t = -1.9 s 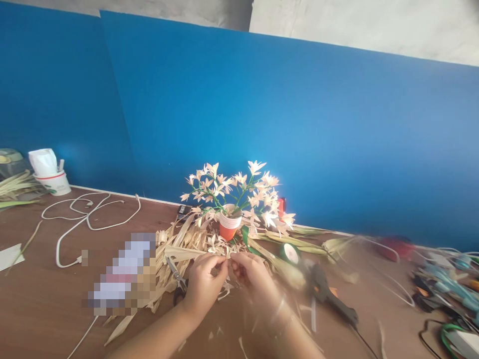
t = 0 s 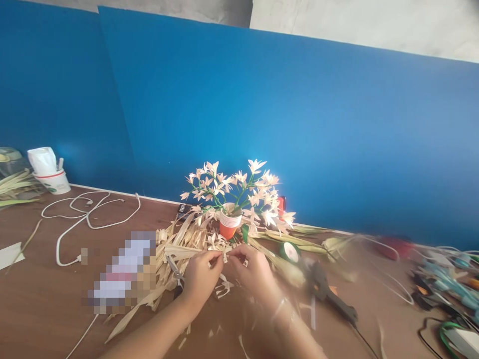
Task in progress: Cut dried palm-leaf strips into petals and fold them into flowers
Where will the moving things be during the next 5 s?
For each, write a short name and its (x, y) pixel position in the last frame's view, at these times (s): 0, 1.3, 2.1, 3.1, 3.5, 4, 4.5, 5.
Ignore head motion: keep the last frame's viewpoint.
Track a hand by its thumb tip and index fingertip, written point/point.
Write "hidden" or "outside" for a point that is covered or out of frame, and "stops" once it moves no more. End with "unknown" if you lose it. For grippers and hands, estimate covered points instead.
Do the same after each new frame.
small palm-leaf flower: (225, 255) (228, 258) (227, 257) (220, 248) (219, 245) (219, 242) (222, 244) (224, 247)
left hand: (219, 256)/(224, 257) (224, 264)/(231, 265) (225, 264)/(230, 269) (220, 251)/(223, 255) (219, 250)/(221, 258) (221, 249)/(222, 251) (227, 250)/(224, 249) (228, 254)/(230, 252)
right hand: (236, 258)/(229, 259) (236, 261)/(233, 265) (235, 259)/(234, 263) (252, 264)/(245, 270) (254, 283)/(249, 290) (249, 286)/(245, 290) unknown

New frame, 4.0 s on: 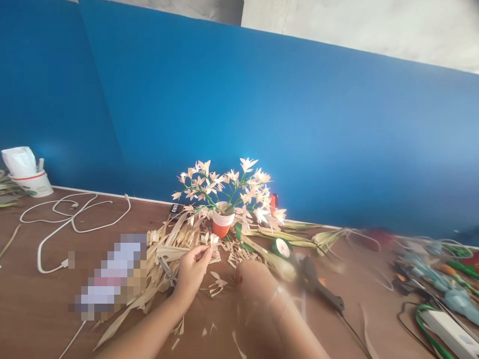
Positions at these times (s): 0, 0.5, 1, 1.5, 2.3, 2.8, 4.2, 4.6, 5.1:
left hand: (214, 248)/(216, 250) (220, 248)/(218, 248) (221, 253)/(223, 251) stops

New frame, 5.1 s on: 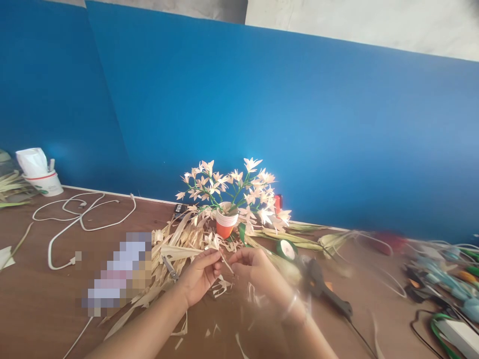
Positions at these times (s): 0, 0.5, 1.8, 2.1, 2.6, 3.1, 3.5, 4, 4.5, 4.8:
small palm-leaf flower: (216, 244) (217, 245) (222, 250) (223, 251) (222, 250) (224, 253) (220, 247) stops
left hand: (222, 254)/(220, 253) (223, 255)/(221, 255) (228, 259)/(225, 260) (228, 259)/(225, 260) (227, 255)/(227, 260) (227, 258)/(228, 266) (224, 252)/(226, 255) (225, 253)/(224, 261) stops
right hand: (233, 266)/(230, 266) (232, 267)/(229, 266) (232, 265)/(228, 265) (230, 266)/(227, 267) (234, 267)/(228, 267) (233, 267)/(226, 269) (229, 266)/(226, 267) (229, 265)/(223, 267) (222, 265)/(224, 268) (223, 264)/(224, 263)

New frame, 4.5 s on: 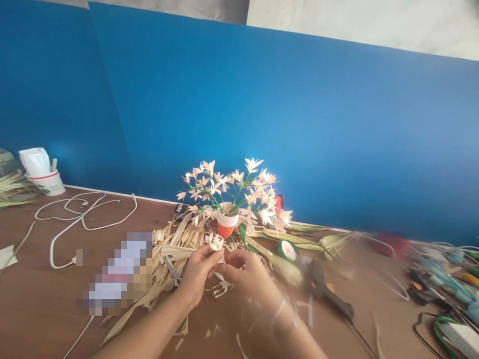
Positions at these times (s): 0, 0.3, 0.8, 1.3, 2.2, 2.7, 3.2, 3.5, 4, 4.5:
small palm-leaf flower: (217, 244) (219, 246) (227, 254) (229, 255) (238, 278) (239, 277) (230, 259) (231, 258) (227, 257) (225, 256)
left hand: (223, 250)/(221, 258) (227, 252)/(223, 260) (233, 260)/(229, 266) (234, 261)/(231, 266) (239, 288)/(234, 288) (237, 283)/(235, 285) (224, 265)/(225, 266) (227, 266)/(228, 266) (226, 261)/(227, 262) (225, 259)/(226, 262)
right hand: (222, 266)/(225, 268) (223, 265)/(225, 264) (234, 253)/(235, 265) (234, 255)/(234, 264) (239, 274)/(239, 281) (245, 272)/(241, 276) (239, 264)/(243, 272) (239, 261)/(239, 268) (238, 259)/(237, 264) (230, 260)/(227, 265)

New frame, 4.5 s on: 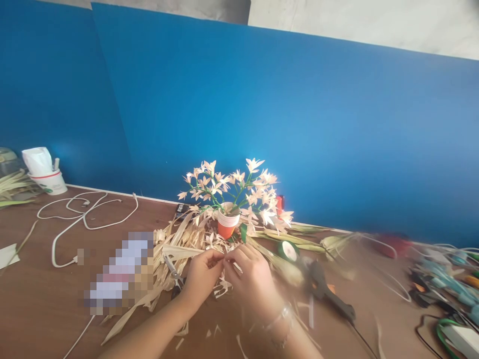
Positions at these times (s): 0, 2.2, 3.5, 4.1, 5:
small palm-leaf flower: (225, 256) (230, 249) (230, 258) (230, 258) (222, 241)
black hot glue gun: (323, 288) hidden (251, 279) (251, 279) (289, 269)
left hand: (225, 259)/(227, 263) (233, 260)/(228, 264) (236, 266)/(230, 266) (236, 266)/(230, 266) (229, 255)/(224, 257)

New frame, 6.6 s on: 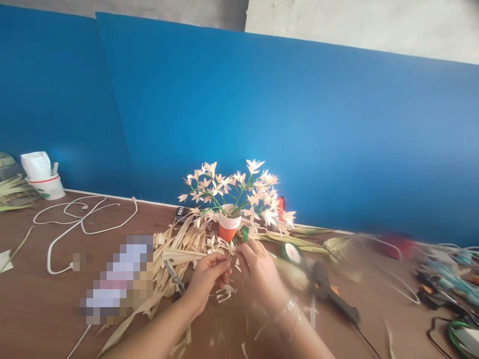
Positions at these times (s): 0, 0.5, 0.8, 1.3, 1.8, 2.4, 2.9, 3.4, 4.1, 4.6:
small palm-leaf flower: (231, 252) (231, 254) (231, 256) (233, 256) (233, 257) (232, 258) (223, 244) (223, 244) (222, 244) (226, 246)
left hand: (231, 261)/(230, 262) (233, 264)/(231, 265) (233, 265)/(231, 266) (234, 266)/(232, 267) (235, 267)/(233, 269) (234, 265)/(231, 267) (225, 256)/(225, 257) stops
right hand: (239, 254)/(235, 260) (240, 257)/(234, 261) (240, 257)/(236, 261) (241, 256)/(237, 260) (241, 257)/(238, 262) (240, 256)/(238, 259) (235, 285)/(228, 286) (229, 285)/(221, 283) (233, 264)/(229, 260) (225, 264)/(227, 261)

